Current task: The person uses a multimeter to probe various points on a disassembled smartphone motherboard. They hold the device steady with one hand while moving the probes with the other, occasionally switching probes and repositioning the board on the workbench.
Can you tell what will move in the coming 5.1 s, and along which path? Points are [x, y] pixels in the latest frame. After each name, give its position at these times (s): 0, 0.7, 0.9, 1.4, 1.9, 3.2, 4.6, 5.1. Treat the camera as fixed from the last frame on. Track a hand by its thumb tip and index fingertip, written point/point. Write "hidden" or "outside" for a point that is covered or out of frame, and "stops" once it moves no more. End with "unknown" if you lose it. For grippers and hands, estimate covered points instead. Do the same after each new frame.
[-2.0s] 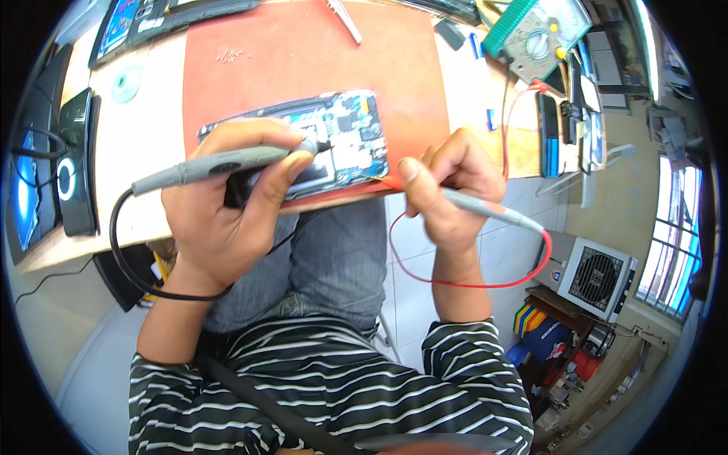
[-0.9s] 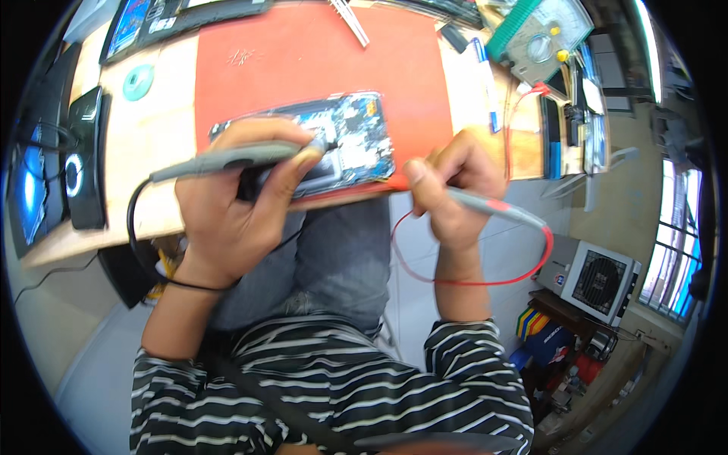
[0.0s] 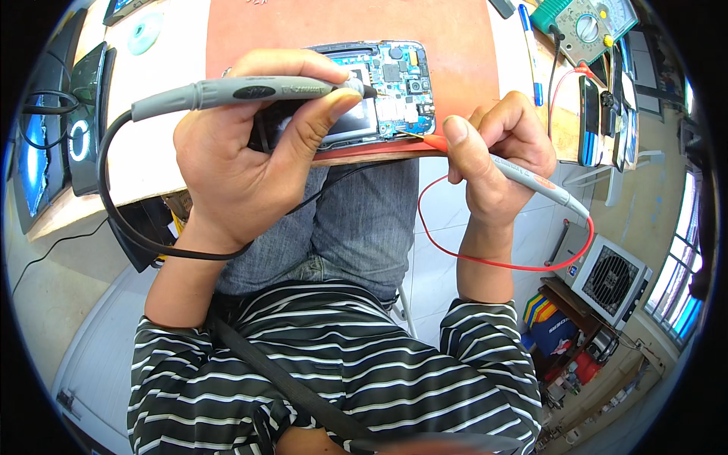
grey multimeter probe with black tip and lead: [255, 91] [265, 103] [261, 102] [259, 92] [252, 93] [253, 90] [259, 102] [246, 92]
grey multimeter probe with red tip and lead: [510, 169] [502, 177] [506, 176] [549, 100] [510, 90] stops
right hand: [448, 120]/[482, 144] [435, 127]/[467, 149] [438, 123]/[470, 148] [548, 88]/[523, 73] [459, 73]/[490, 87] [451, 78]/[482, 87] [440, 80]/[471, 92] [453, 70]/[485, 88]

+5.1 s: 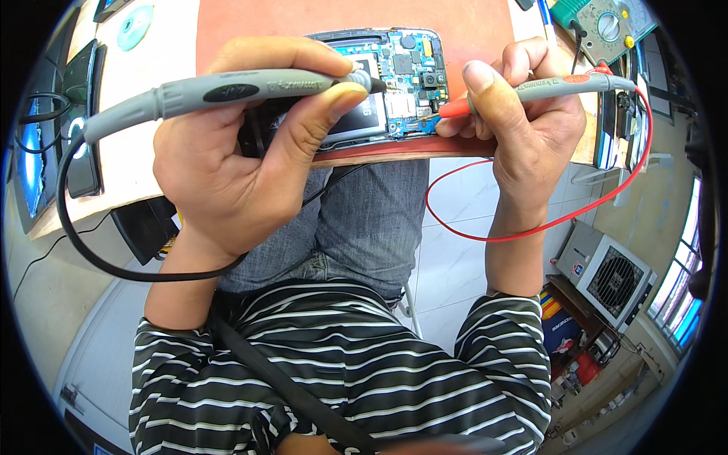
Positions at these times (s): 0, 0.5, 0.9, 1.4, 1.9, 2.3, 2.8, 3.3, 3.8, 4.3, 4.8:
grey multimeter probe with black tip and lead: [237, 89] [236, 87] [237, 87] [246, 104] [246, 94] [237, 89] [236, 88] [243, 110] [246, 100] [241, 97] [239, 95]
right hand: [471, 64]/[506, 85] [470, 64]/[506, 86] [467, 63]/[504, 81] [455, 79]/[492, 91] [460, 72]/[497, 85] [470, 64]/[507, 84] [467, 63]/[504, 88] [455, 77]/[487, 92] [466, 71]/[501, 86] stops

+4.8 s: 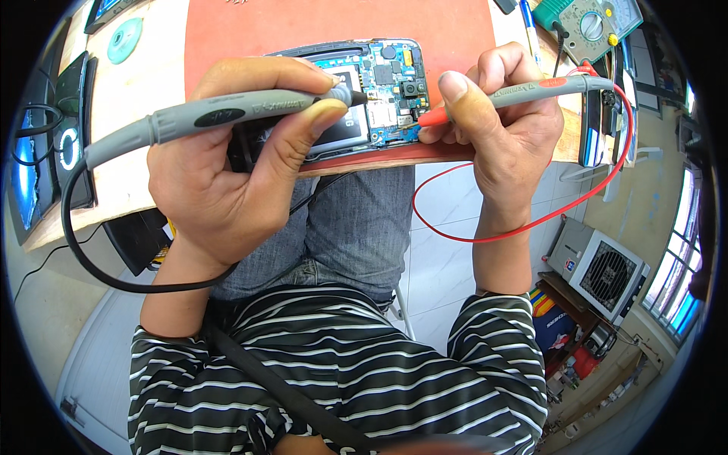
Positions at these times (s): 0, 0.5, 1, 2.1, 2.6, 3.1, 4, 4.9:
grey multimeter probe with black tip and lead: [226, 110] [235, 124] [229, 115] [229, 113] [238, 123] [237, 121] [228, 112] [232, 113]
right hand: [442, 80]/[478, 93] [435, 82]/[469, 98] [443, 80]/[478, 92] [449, 80]/[482, 94] [439, 82]/[475, 97] [429, 90]/[469, 94] [445, 80]/[481, 93] [449, 77]/[483, 93]

